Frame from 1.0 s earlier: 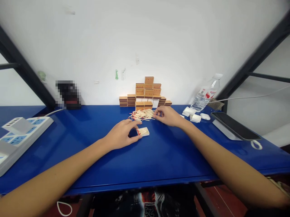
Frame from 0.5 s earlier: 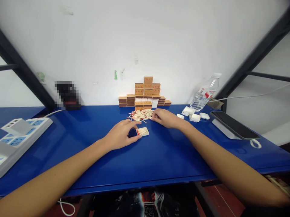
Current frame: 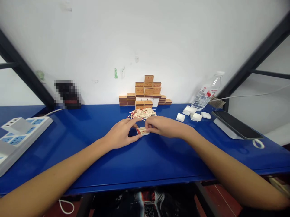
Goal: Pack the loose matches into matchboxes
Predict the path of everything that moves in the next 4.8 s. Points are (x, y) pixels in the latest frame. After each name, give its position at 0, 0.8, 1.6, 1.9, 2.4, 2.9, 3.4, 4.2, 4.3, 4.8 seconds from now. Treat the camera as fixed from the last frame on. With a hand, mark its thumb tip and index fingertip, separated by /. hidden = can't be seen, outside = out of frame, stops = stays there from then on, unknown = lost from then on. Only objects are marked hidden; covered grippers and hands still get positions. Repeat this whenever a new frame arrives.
red-tipped matchstick: hidden hidden hidden (146, 120) (150, 121) (141, 129) (143, 129) (140, 130) hidden hidden
right hand: (149, 130)/(149, 131) (143, 130)/(143, 130) (150, 117)/(153, 119) (145, 121)/(149, 120) (152, 120)/(154, 121) (145, 129)/(146, 130) (148, 128)/(151, 129) (143, 130)/(145, 132) (144, 129)/(146, 131) (152, 115)/(153, 115)

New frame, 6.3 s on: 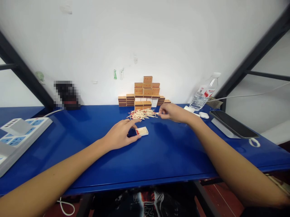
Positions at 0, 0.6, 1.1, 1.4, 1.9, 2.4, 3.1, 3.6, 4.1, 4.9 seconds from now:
red-tipped matchstick: (157, 113) (141, 130) (139, 131) (140, 131) (140, 131) (141, 131) hidden hidden hidden hidden
right hand: (160, 116)/(161, 116) (146, 132)/(146, 131) (144, 130)/(145, 132) (146, 130)/(147, 131) (144, 132)/(145, 133) (148, 131)/(148, 132) (143, 129)/(144, 131) (145, 127)/(147, 129) (144, 129)/(146, 131) (144, 131)/(143, 133)

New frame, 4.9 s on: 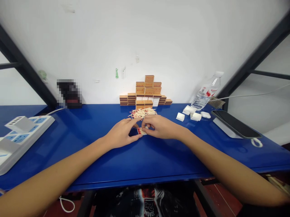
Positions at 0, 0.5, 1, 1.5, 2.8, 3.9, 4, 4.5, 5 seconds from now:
brown matchbox sleeve: hidden hidden hidden hidden hidden hidden hidden (123, 131) (131, 127)
left hand: (142, 135)/(145, 119) (141, 136)/(145, 120) (141, 136)/(144, 120) (141, 136)/(144, 120) (141, 136)/(144, 119) (141, 135)/(144, 121) (141, 134)/(144, 121) (123, 136)/(120, 127) (131, 133)/(131, 127)
right hand: (145, 130)/(144, 131) (145, 130)/(146, 131) (145, 129)/(146, 130) (145, 129)/(146, 130) (150, 110)/(152, 112) (171, 99)/(172, 101) (168, 95)/(170, 99) (155, 111)/(156, 112) (147, 132)/(144, 125)

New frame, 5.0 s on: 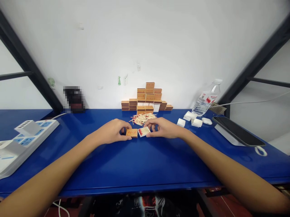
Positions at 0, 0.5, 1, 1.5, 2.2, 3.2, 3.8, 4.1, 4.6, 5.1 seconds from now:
white matchbox tray with matches: (144, 131) (145, 127) (145, 124) (146, 123) hidden hidden hidden hidden hidden hidden
brown matchbox sleeve: (132, 133) (134, 128) (136, 125) (137, 124) (136, 122) (125, 100) stops
white matchbox tray: (181, 122) (181, 122) (181, 122) (181, 122) (181, 122) (181, 122) (179, 123) (154, 132) (144, 136) (144, 140)
left hand: (132, 138)/(132, 132) (135, 135)/(135, 126) (135, 130)/(134, 122) (136, 130)/(135, 120) (138, 129)/(136, 119) (124, 101)/(122, 100) (131, 119)/(130, 120) (144, 139)/(141, 128) (146, 143)/(139, 136) (141, 135)/(143, 135)
right hand: (147, 138)/(145, 130) (147, 133)/(145, 126) (146, 129)/(147, 123) (147, 129)/(147, 122) (138, 132)/(134, 119) (167, 110)/(166, 111) (175, 126)/(179, 122) (149, 129)/(157, 130) (153, 125)/(157, 127) (155, 122)/(159, 125)

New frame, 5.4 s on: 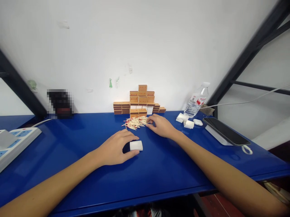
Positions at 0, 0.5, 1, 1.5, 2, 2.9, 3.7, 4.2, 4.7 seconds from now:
white matchbox tray: (136, 145) (135, 144) (133, 138) (135, 140) stops
small bunch of red-tipped matches: hidden (149, 122) (147, 124) (137, 141) (136, 141) (141, 139) (138, 141) stops
left hand: (137, 150)/(142, 140) (135, 149)/(136, 143) (133, 143)/(133, 138) (134, 145)/(132, 139) (135, 146)/(134, 141) stops
right hand: (147, 124)/(148, 123) (149, 123)/(151, 124) (150, 125)/(151, 127) (141, 139)/(142, 139) (139, 140)/(139, 139) (148, 139)/(148, 141) (142, 142)/(145, 142) (140, 139)/(141, 140) (142, 138)/(141, 139)

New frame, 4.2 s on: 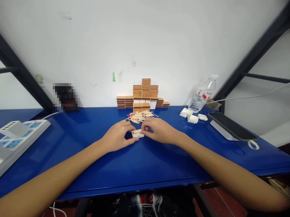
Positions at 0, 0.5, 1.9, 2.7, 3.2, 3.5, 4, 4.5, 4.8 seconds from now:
red-tipped matchstick: hidden hidden hidden (154, 117) (140, 132) (139, 134) hidden hidden hidden
red-tipped matchstick: hidden hidden hidden hidden hidden hidden hidden (149, 119) (140, 124)
right hand: (142, 132)/(143, 133) (144, 131)/(143, 132) (147, 123)/(149, 125) (156, 117)/(157, 119) (145, 130)/(146, 132) (142, 131)/(142, 133) (149, 120)/(150, 121) (151, 118)/(154, 120) (145, 124)/(147, 126)

